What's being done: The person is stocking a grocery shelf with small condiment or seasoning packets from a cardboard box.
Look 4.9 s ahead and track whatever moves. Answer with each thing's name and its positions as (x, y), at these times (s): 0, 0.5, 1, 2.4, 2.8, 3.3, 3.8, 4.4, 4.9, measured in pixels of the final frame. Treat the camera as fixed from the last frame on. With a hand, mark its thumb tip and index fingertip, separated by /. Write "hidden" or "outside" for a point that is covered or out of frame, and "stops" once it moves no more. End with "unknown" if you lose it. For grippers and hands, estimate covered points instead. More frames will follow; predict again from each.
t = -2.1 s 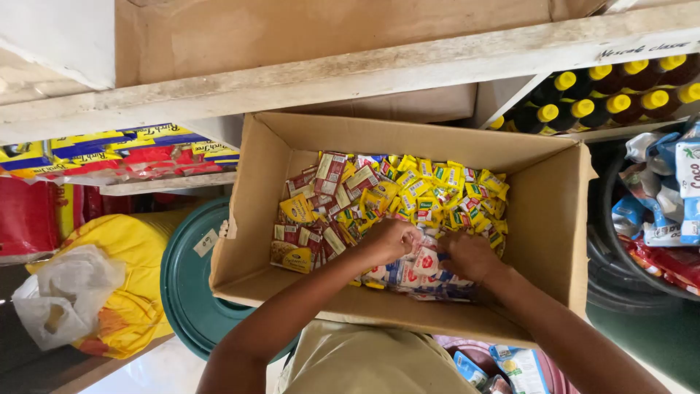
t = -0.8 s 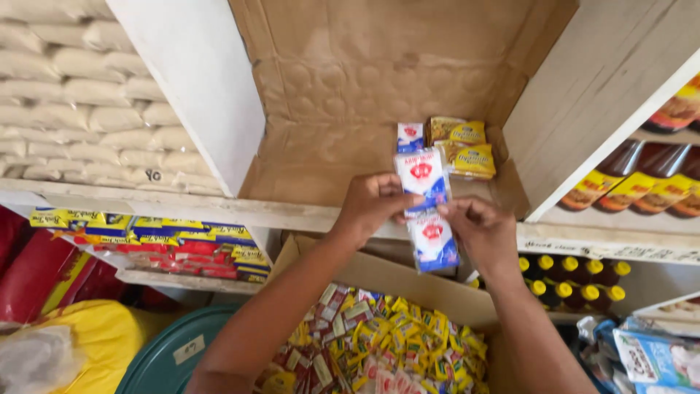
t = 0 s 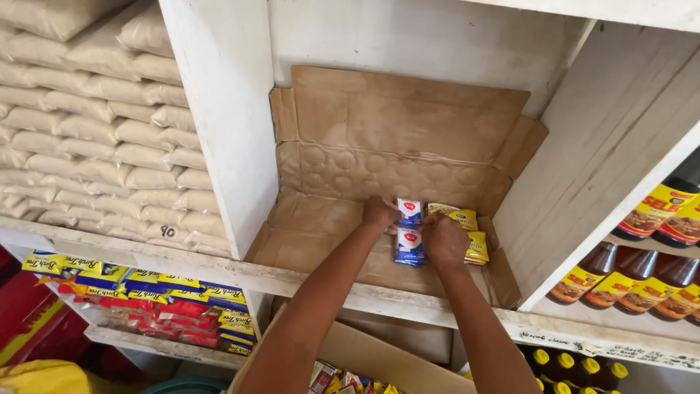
blue and white twin sachet strip: (409, 231) (409, 233) (410, 234) (418, 243) stops
left hand: (405, 215)/(400, 212) (402, 220)/(397, 220) (401, 222)/(398, 220) (433, 352)/(432, 343) outside outside outside outside outside
right hand: (424, 228)/(427, 224) (429, 229)/(427, 225) (452, 258)/(453, 240) (497, 362)/(497, 353) outside outside outside outside outside

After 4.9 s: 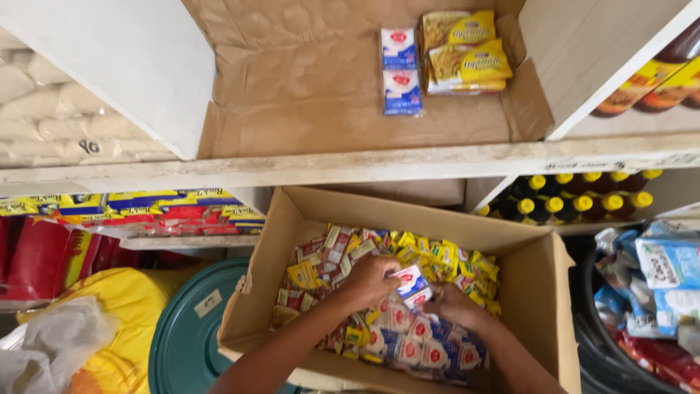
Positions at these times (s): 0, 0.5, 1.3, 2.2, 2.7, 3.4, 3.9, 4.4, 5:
blue and white twin sachet strip: (415, 289) (450, 141) (449, 119) (414, 50) outside (403, 55) stops
left hand: (402, 283)/(397, 283) (383, 149)/(382, 155) (400, 127)/(393, 119) outside outside (386, 30)/(383, 32) (384, 40)/(380, 39) (381, 38)/(374, 37) (375, 66)/(377, 71)
right hand: (419, 309)/(419, 302) (509, 147)/(511, 142) (513, 96)/(513, 81) (432, 107)/(438, 90) outside (413, 43)/(421, 39) (442, 23)/(441, 15) (459, 68)/(455, 29) (445, 83)/(437, 49)

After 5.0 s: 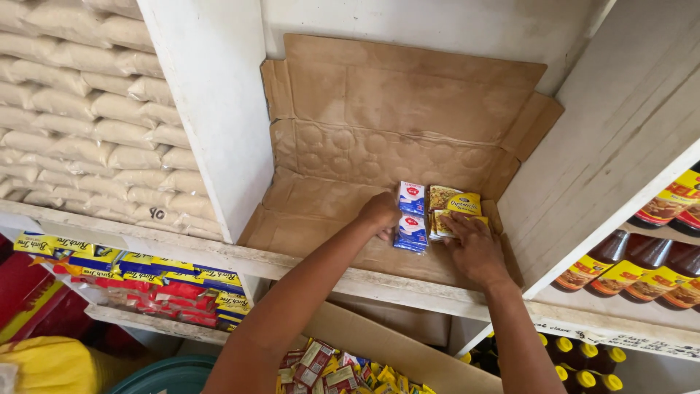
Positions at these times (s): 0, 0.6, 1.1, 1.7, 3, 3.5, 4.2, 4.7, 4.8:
blue and white twin sachet strip: hidden hidden hidden hidden outside outside (414, 324) (437, 203) (437, 194)
left hand: (395, 216)/(396, 219) (397, 217)/(398, 220) (418, 269)/(425, 247) outside outside outside (407, 314)/(411, 318) (428, 198)/(430, 188) (428, 186)/(429, 174)
right hand: (447, 242)/(443, 217) (453, 254)/(446, 241) (506, 353)/(502, 338) outside outside outside (437, 345)/(432, 336) (459, 205)/(458, 206) (455, 195)/(457, 200)

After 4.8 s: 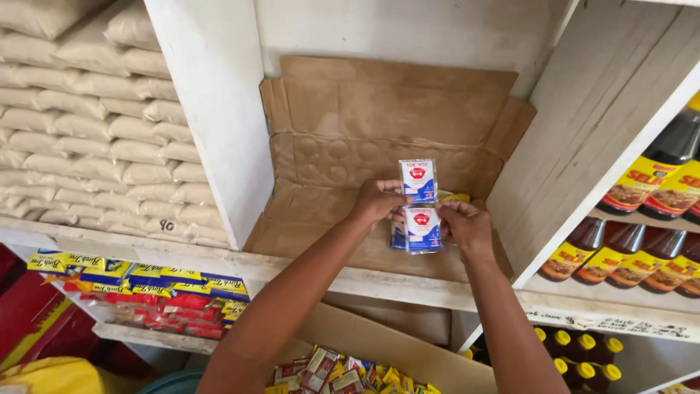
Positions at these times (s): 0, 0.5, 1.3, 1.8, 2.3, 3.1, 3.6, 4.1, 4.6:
blue and white twin sachet strip: (420, 206) (407, 209) stops
left hand: (412, 199)/(413, 188) (402, 197)/(397, 193) (398, 205)/(393, 205) (399, 205)/(393, 205) (384, 215)/(385, 216) (403, 215)/(391, 227) (398, 219)/(386, 231) (410, 354)/(412, 343) outside
right hand: (438, 206)/(439, 211) (428, 202)/(432, 204) (425, 202)/(424, 196) (409, 213)/(413, 206) (439, 234)/(440, 231) (425, 238)/(419, 235) (441, 243)/(431, 236) (445, 347)/(442, 339) outside

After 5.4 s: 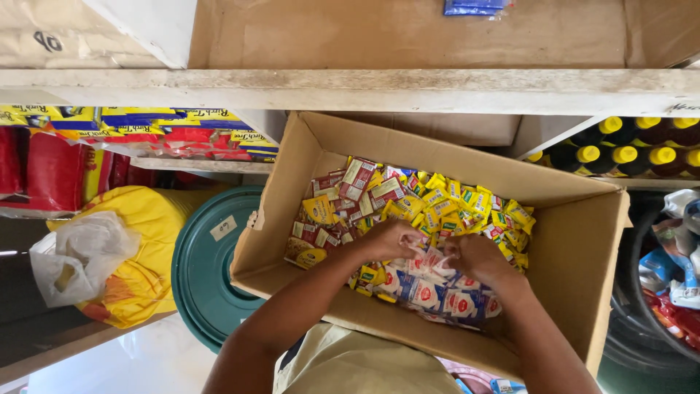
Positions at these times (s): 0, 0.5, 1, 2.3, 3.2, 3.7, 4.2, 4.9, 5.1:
open cardboard box of seasoning packets: (424, 241) (424, 241) (424, 241) (424, 241) (424, 241) (424, 241) (424, 241) (413, 224) (419, 224)
blue and white twin sachet strip: (431, 260) (434, 234) (434, 217) outside outside outside outside outside outside
left hand: (417, 257)/(421, 242) (435, 243)/(433, 241) (432, 220)/(439, 215) outside outside outside outside (282, 182)/(253, 176) (285, 188)/(276, 189)
right hand: (446, 266)/(452, 255) (438, 225)/(442, 216) (440, 248)/(436, 230) outside outside outside outside (622, 269)/(626, 248) (577, 257)/(598, 252)

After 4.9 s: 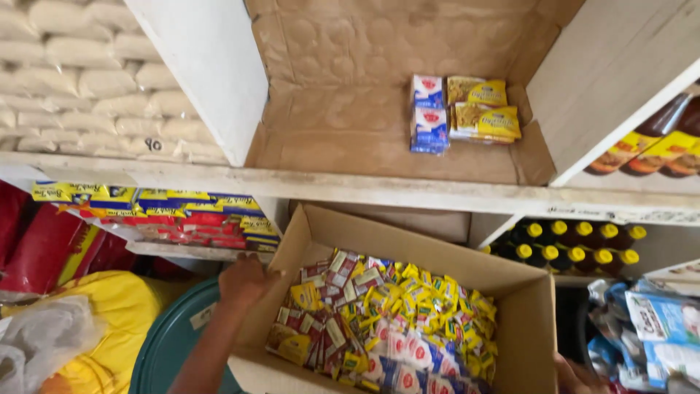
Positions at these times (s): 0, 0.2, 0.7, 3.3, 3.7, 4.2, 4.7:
open cardboard box of seasoning packets: (396, 312) (399, 319) (396, 317) (401, 303) (398, 323) (394, 333) (388, 323)
left hand: (286, 273)/(260, 268) (281, 283)/(271, 285) (260, 296)/(258, 294) (257, 301)/(251, 296) (257, 306)/(250, 304) (253, 302)/(247, 301) (251, 303)/(248, 301)
right hand: (573, 364)/(571, 343) (537, 356)/(554, 352) (555, 355)/(571, 365) (553, 340)/(550, 330) (571, 332)/(575, 322) (482, 287)/(504, 279) (537, 265)/(542, 253)

